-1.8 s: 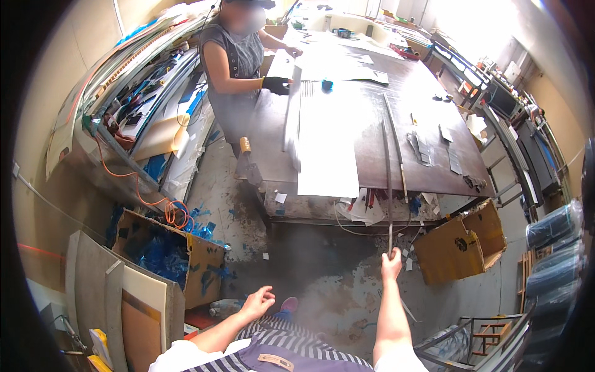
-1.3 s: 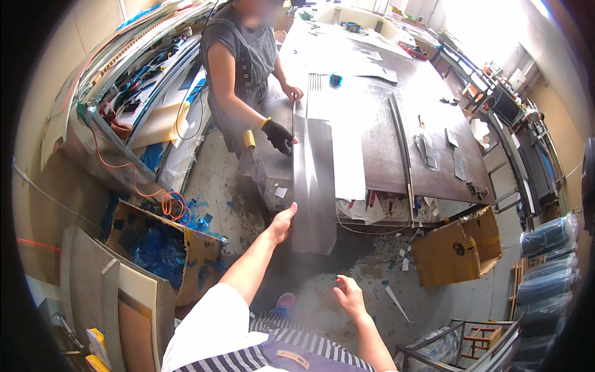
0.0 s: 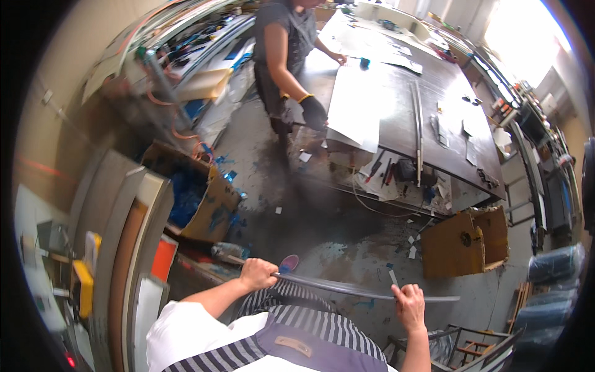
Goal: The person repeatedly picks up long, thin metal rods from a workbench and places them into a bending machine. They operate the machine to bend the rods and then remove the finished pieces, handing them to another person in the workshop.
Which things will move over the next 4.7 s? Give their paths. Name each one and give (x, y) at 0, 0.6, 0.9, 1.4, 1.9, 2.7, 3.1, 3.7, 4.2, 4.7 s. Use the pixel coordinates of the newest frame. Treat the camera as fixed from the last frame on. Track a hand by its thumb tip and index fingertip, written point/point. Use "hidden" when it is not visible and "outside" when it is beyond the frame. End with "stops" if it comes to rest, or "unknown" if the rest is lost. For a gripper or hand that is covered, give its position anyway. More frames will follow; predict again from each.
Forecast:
metal rod with black sheet: (339, 287) (246, 361) outside outside outside outside outside outside outside outside
left hand: (275, 278)/(272, 275) (210, 371)/(205, 371) outside unknown
right hand: (399, 299)/(394, 288) (352, 305)/(343, 298) (247, 348)/(237, 343) (166, 368)/(156, 365) (148, 363)/(139, 360) (146, 360)/(137, 356) (147, 359)/(138, 356) (152, 359)/(140, 356) (154, 358)/(142, 355) (146, 348)/(136, 346)

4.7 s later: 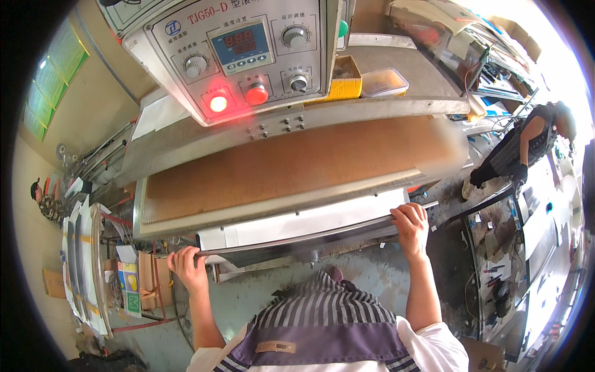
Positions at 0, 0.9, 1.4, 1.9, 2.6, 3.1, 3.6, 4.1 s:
metal rod with black sheet: (302, 240) (286, 163) (301, 154) stops
black-wrapped metal rod: hidden hidden (298, 174) (304, 208) (305, 213) (373, 203) (527, 198) (521, 291)
left hand: (202, 254)/(196, 251) (215, 172)/(213, 169) (217, 190)/(204, 183) (277, 224)/(266, 207) (283, 223)/(272, 219) (322, 233)/(321, 222) (530, 287)/(533, 266) (500, 301)/(507, 284)
right hand: (395, 223)/(395, 212) (339, 142)/(338, 138) (345, 173)/(351, 156) (344, 192)/(350, 177) (326, 223)/(329, 194) (360, 293)/(367, 275) (452, 304)/(465, 287) (477, 334)/(471, 337)

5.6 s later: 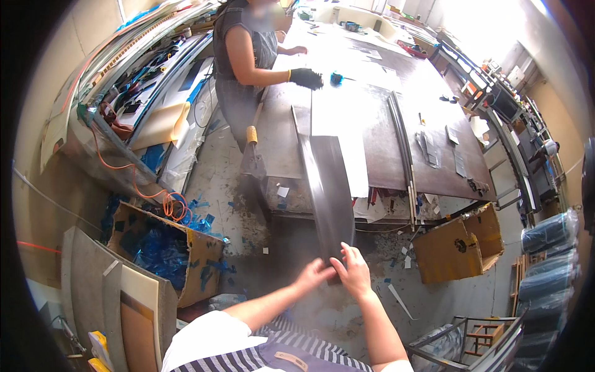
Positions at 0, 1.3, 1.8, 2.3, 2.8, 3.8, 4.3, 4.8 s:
metal rod with black sheet: (325, 195) outside outside hidden hidden hidden hidden hidden
left hand: (333, 270)/(334, 265) outside outside unknown
right hand: (333, 261)/(344, 245) (410, 352)/(409, 351) outside outside outside outside outside outside

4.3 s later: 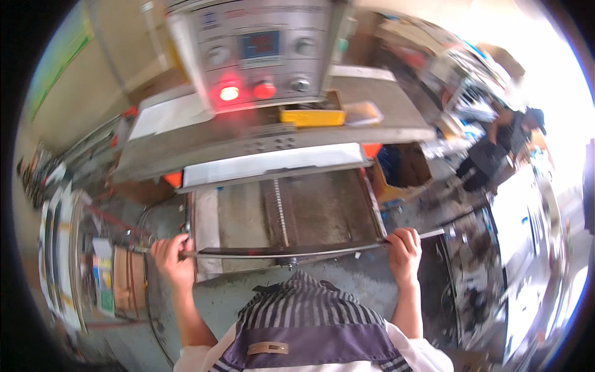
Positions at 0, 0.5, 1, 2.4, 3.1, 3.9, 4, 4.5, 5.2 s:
metal rod with black sheet: hidden hidden hidden (273, 163) (279, 177) (284, 215) (292, 212) (278, 214) (343, 259)
metal rod with black sheet: (288, 251) (295, 253) (288, 251) (283, 176) (288, 161) stops
left hand: (189, 243)/(184, 238) (192, 241)/(187, 236) (191, 253)/(185, 243) (207, 183)/(203, 178) (207, 189)/(196, 179) (263, 220)/(254, 203) (265, 218)/(256, 202) (214, 233)/(216, 220) (250, 269)/(247, 261)
right hand: (391, 249)/(390, 240) (390, 252)/(389, 243) (384, 247)/(382, 238) (330, 167)/(324, 160) (325, 183)/(330, 166) (339, 138)/(343, 113) (353, 82)/(353, 50) (306, 261)/(309, 245) (349, 248)/(343, 251)

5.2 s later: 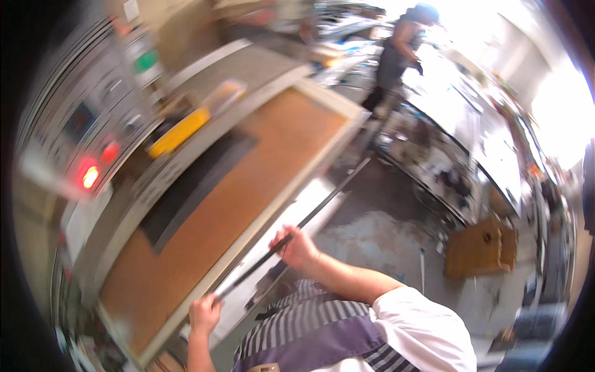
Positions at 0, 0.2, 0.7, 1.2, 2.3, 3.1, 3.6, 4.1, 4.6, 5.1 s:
metal rod with black sheet: (290, 236) (353, 235) (436, 169) (440, 160) (471, 137) stops
left hand: (224, 303)/(217, 298) (272, 291)/(267, 287) (421, 201)/(418, 206) (439, 186)/(437, 189) (395, 172)/(393, 171) (365, 177)/(363, 176) (362, 178)/(359, 175) (363, 179)/(360, 177) stops
right hand: (286, 225)/(283, 231) (340, 233)/(335, 235) (425, 211)/(416, 206) (439, 193)/(431, 189) (407, 218)/(411, 217) (418, 227)/(420, 225) stops

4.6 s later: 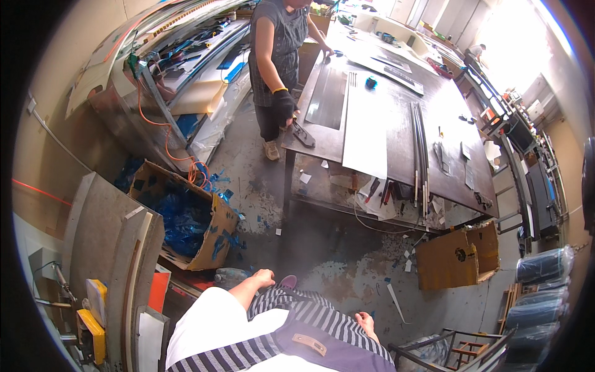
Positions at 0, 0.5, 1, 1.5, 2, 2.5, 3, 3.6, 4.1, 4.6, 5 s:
metal rod with black sheet: (324, 98) (324, 98) (324, 98) (324, 98) (343, 162) (357, 203) (343, 282) (304, 356) outside outside (149, 368)
left hand: (274, 284)/(272, 277) (275, 284)/(275, 277) (289, 266)/(288, 258) (294, 175)/(290, 173) (338, 184)/(338, 193) (368, 283)/(368, 282) (316, 267)/(324, 250) outside outside unknown
right hand: (355, 314)/(360, 313) (354, 315)/(359, 312) (354, 311)/(357, 310) (351, 311)/(353, 310) (350, 286)/(353, 282) (350, 223)/(358, 221) (381, 328)/(384, 323) (364, 350)/(352, 348) outside outside (134, 339)/(130, 336)

